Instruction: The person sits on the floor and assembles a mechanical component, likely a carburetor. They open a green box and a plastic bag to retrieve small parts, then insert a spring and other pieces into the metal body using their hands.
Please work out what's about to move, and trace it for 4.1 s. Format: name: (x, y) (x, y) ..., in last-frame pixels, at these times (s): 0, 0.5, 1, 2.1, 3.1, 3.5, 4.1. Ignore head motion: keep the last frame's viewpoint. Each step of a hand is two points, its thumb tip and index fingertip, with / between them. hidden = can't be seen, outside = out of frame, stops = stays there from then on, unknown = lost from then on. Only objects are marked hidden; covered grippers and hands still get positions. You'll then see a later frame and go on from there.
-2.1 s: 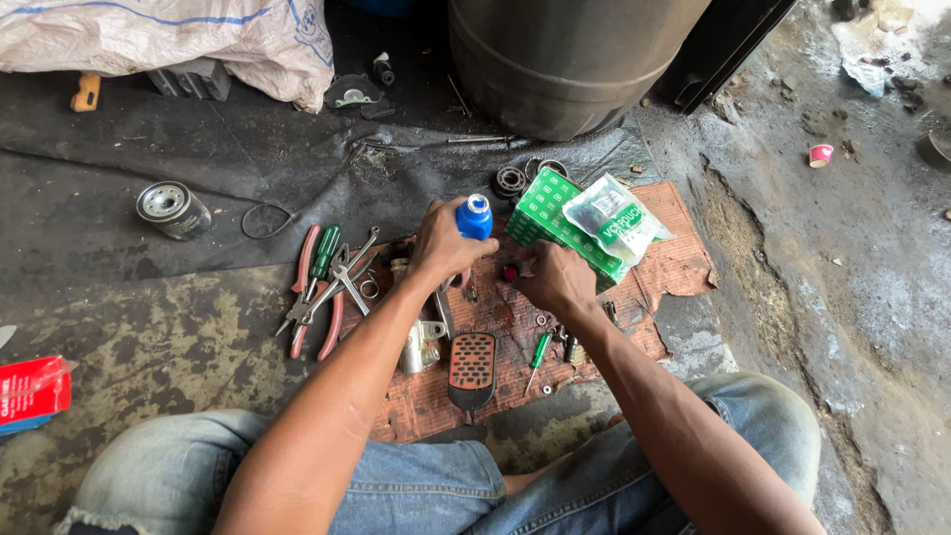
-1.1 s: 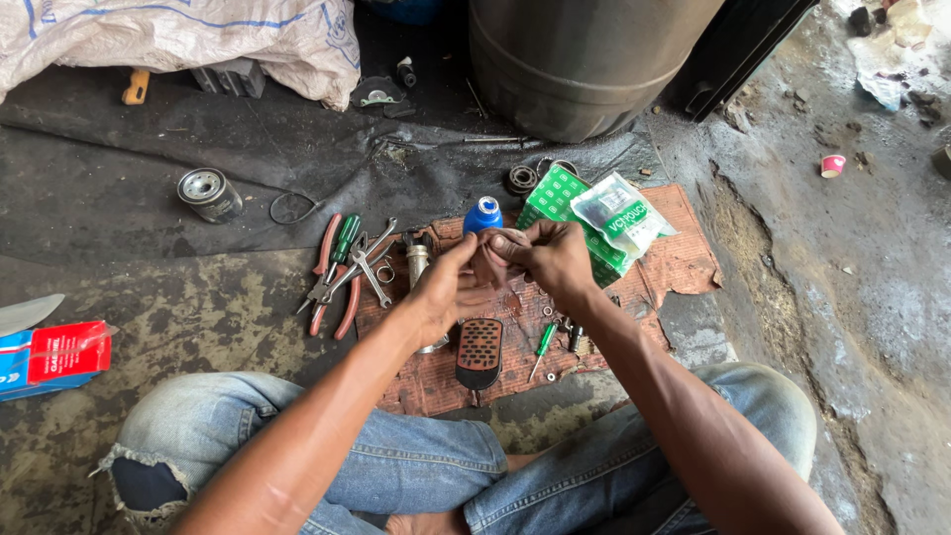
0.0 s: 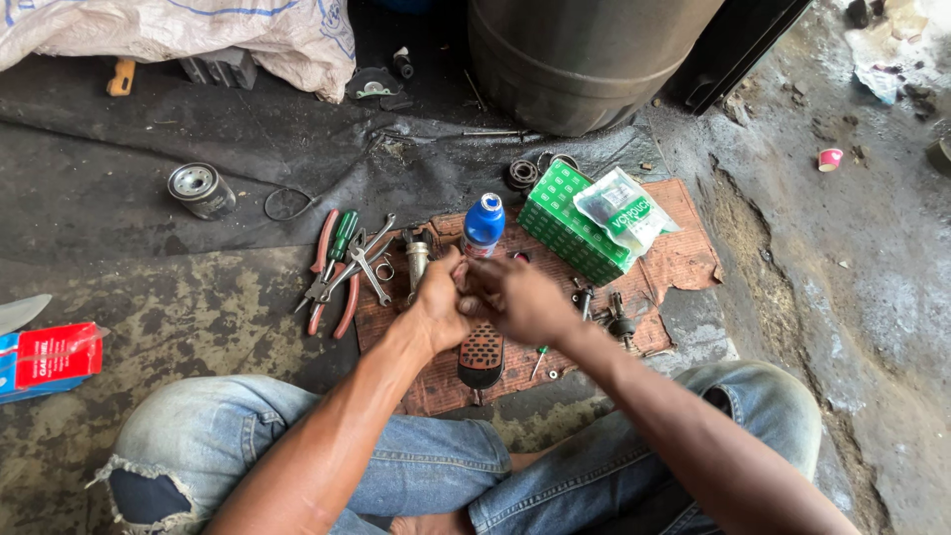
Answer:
reddish cloth rag: (471, 288) (505, 278) (646, 349) stops
small green screwdriver: (538, 358) (538, 358) (538, 358) (672, 204) (522, 258) (497, 289) (495, 293)
white and green VCI pouch: (624, 211) (624, 211) (624, 211) (614, 212) (480, 308) (485, 328) (483, 322)
left hand: (457, 243)/(495, 267) (470, 273)/(471, 267) (483, 295)/(479, 286) (467, 284)/(461, 276) (466, 272)/(476, 279) (467, 293)/(477, 276) (469, 275)/(474, 282)
right hand: (475, 310)/(468, 264) (523, 277)/(549, 272) (620, 316)/(588, 306) (633, 217)/(642, 226) (525, 269)/(525, 269) (500, 290)/(506, 280) (510, 293)/(517, 282)

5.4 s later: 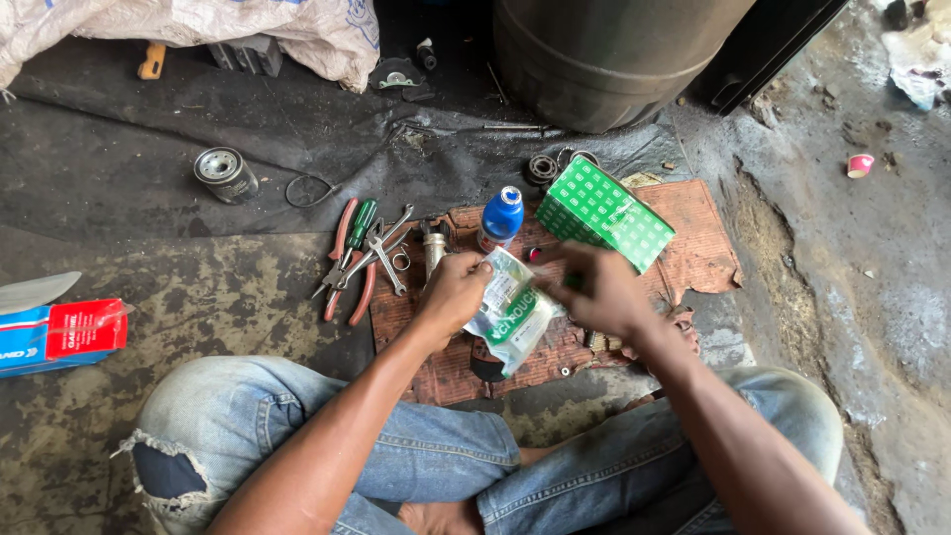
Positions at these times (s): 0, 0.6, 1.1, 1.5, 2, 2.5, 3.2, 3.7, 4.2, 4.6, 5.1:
small green screwdriver: hidden (522, 279) (510, 278) (522, 289) (501, 317) (515, 282) (521, 280) (503, 315) (532, 290) (563, 343) (593, 395)
white and green VCI pouch: (510, 311) (510, 326) (514, 334) (499, 321) (486, 309) (495, 269) (480, 272) (470, 280) (501, 282) (496, 289) (510, 349)
small yellow plastic bag: hidden hidden hidden hidden hidden hidden (492, 274) (479, 290) (502, 286) (506, 283) (491, 352)
left hand: (491, 266)/(497, 278) (503, 271)/(511, 285) (502, 281)/(513, 287) (488, 268)/(492, 273) (461, 275)/(470, 264) (489, 258)/(474, 281) (454, 238)/(464, 261) (444, 269)/(431, 239) (483, 248)/(516, 264) (495, 315)/(515, 284) (508, 299)/(517, 331)
right hand: (542, 278)/(536, 262) (520, 292)/(510, 275) (525, 287)/(511, 269) (521, 310)/(505, 281) (508, 324)/(500, 313) (507, 299)/(517, 294) (508, 324)/(515, 288) (503, 328)/(496, 333) (502, 318)/(502, 311) (580, 315)/(574, 313) (515, 277)/(501, 290)

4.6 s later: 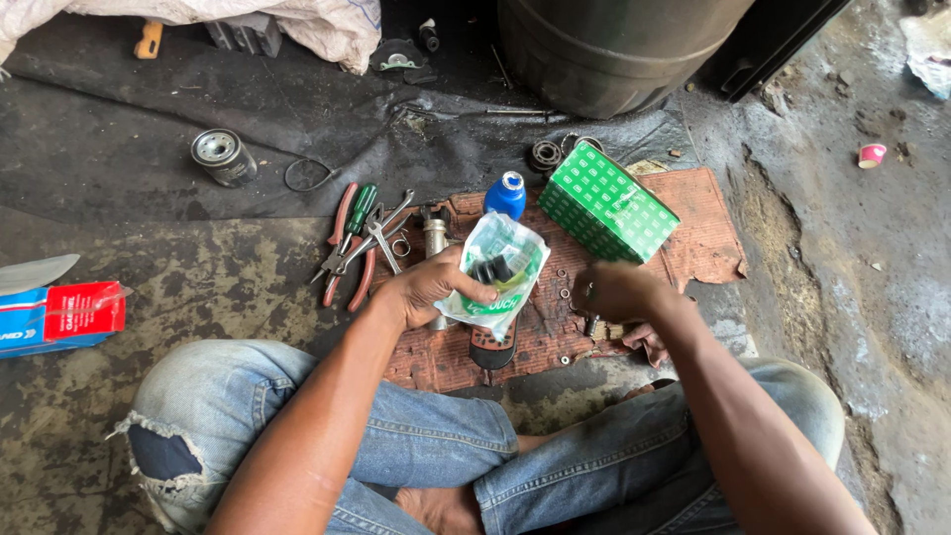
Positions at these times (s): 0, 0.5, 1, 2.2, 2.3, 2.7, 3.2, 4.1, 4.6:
small green screwdriver: (561, 328) (590, 381) stops
white and green VCI pouch: (495, 275) (508, 335) (527, 302) (470, 288) (466, 289) (419, 127) (427, 135) stops
small yellow plastic bag: (505, 269) (488, 338) (516, 311) (562, 276) (569, 271) (644, 196) (609, 184) (602, 194) (602, 194)
black rubber boot: hidden hidden hidden hidden hidden hidden hidden (687, 177) (694, 201)
left hand: (493, 300)/(514, 270) (507, 284)/(515, 317) (517, 286)/(520, 288) (447, 278)/(494, 245) (442, 278)/(489, 240) (401, 144)/(402, 142) (427, 180)/(429, 185) (446, 207)/(442, 212) (454, 223)/(449, 221)
right hand: (578, 303)/(572, 301) (515, 263)/(499, 277) (533, 266)/(514, 281) (560, 250)/(520, 261) (567, 244)/(527, 257) (662, 195)/(631, 190) (629, 168)/(632, 173) (671, 164)/(670, 170) (672, 210)/(685, 191)

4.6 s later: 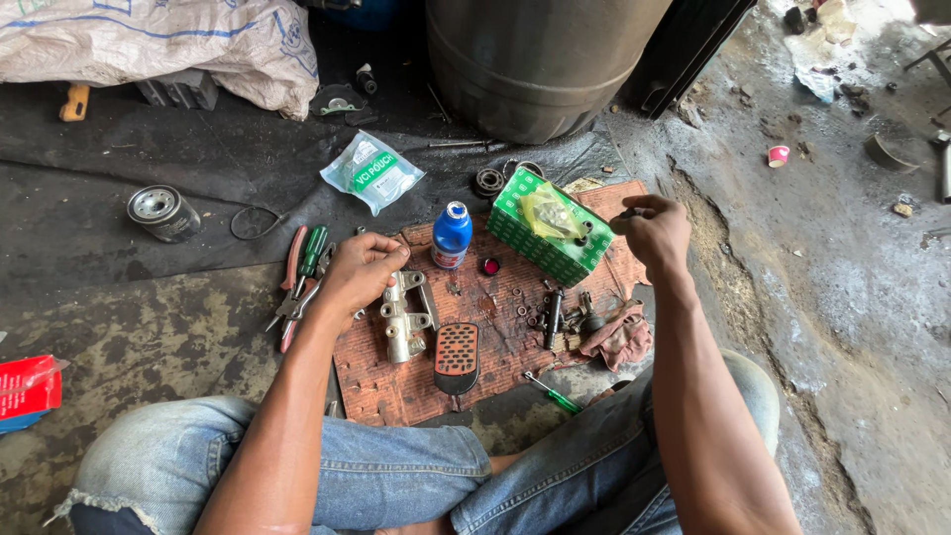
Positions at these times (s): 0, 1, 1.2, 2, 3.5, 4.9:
small yellow plastic bag: (548, 213) (548, 213) (548, 213) (548, 209) (562, 186) (560, 197)
black rubber boot: (632, 214) (604, 279) stops
left hand: (407, 254)/(403, 252) (414, 267)/(405, 261) (417, 266)/(408, 261) (417, 271)/(408, 266) stops
right hand: (615, 223)/(626, 205) (602, 275)/(618, 268) (621, 229)/(629, 214) (555, 197)/(559, 188) (578, 173)/(583, 181) (580, 162)/(590, 157)

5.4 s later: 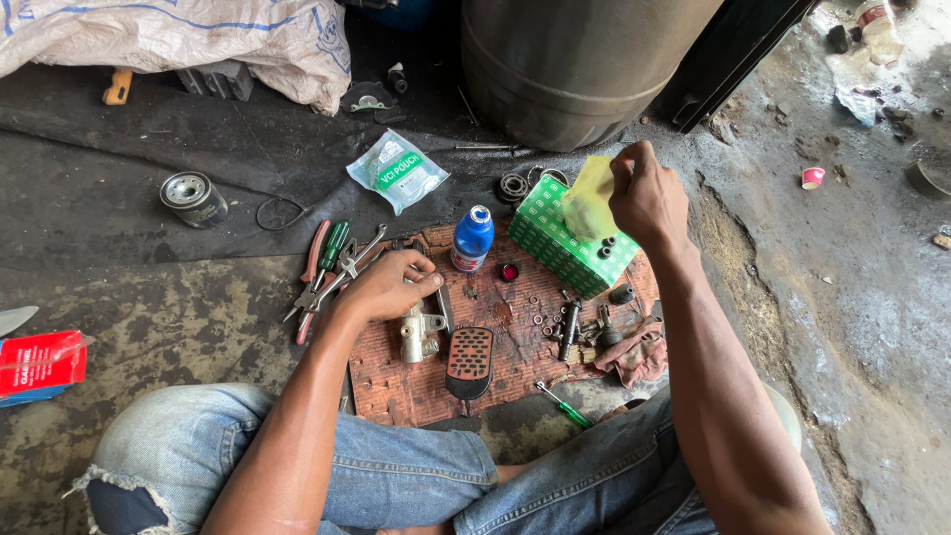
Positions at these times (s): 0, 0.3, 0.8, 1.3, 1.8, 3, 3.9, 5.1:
small yellow plastic bag: (590, 201) (597, 198) (601, 187) (615, 197) (661, 226) (482, 180) stops
silver metal cylinder body: (415, 325) (415, 325) (415, 325) (415, 325) (415, 325) (415, 325) (407, 309) (370, 249)
small black rubber seal: (603, 251) (603, 251) (603, 251) (603, 251) (603, 251) (596, 249) (510, 271) (505, 274)
left hand: (437, 280)/(427, 269) (437, 281)/(426, 271) (437, 282)/(426, 270) (436, 283)/(426, 272) (437, 283)/(426, 272) (411, 274)/(394, 277) (421, 298)/(402, 296) (379, 222)/(400, 225)
right hand: (617, 163)/(626, 159) (621, 160)/(629, 155) (639, 151)/(643, 152) (656, 178)/(647, 191) (633, 200)/(624, 209) (594, 254)/(607, 248) (530, 266)/(511, 258) (526, 276)/(536, 289)

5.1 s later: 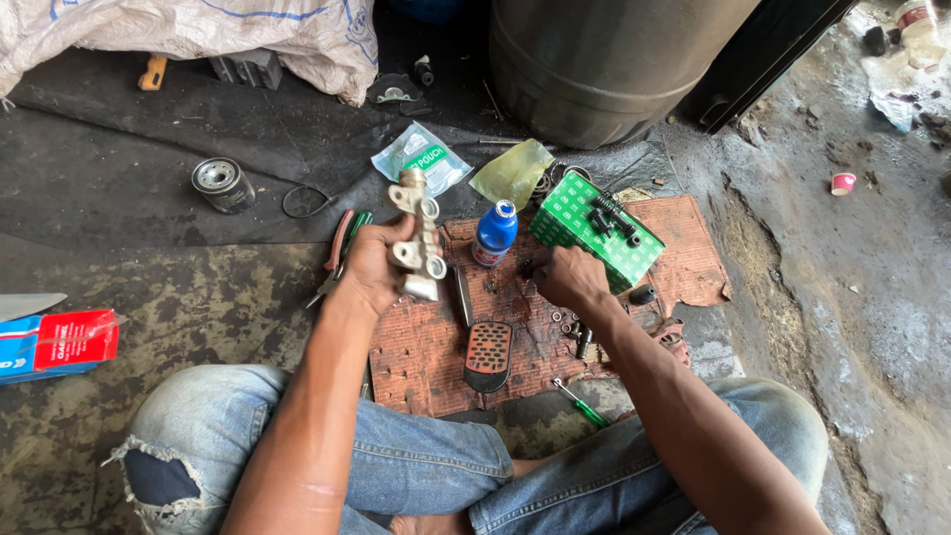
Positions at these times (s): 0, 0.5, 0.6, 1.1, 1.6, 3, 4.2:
silver metal cylinder body: (418, 235) (430, 244) (429, 244) (409, 246) (411, 249) (445, 264) (443, 265)
small black rubber seal: (530, 269) (536, 268) (548, 263) (542, 253) (540, 252) (476, 285) (474, 300)
left hand: (412, 212)/(432, 216) (419, 209)/(440, 215) (417, 211)/(440, 218) (405, 210)/(416, 218) (406, 212)/(415, 220) (446, 234)/(469, 231) (455, 237)/(476, 239)
right hand: (551, 272)/(561, 285) (548, 261)/(541, 265) (553, 259)/(543, 263) (551, 251)/(551, 250) (551, 252)/(549, 249) (492, 296)/(482, 287) (482, 302)/(499, 267)

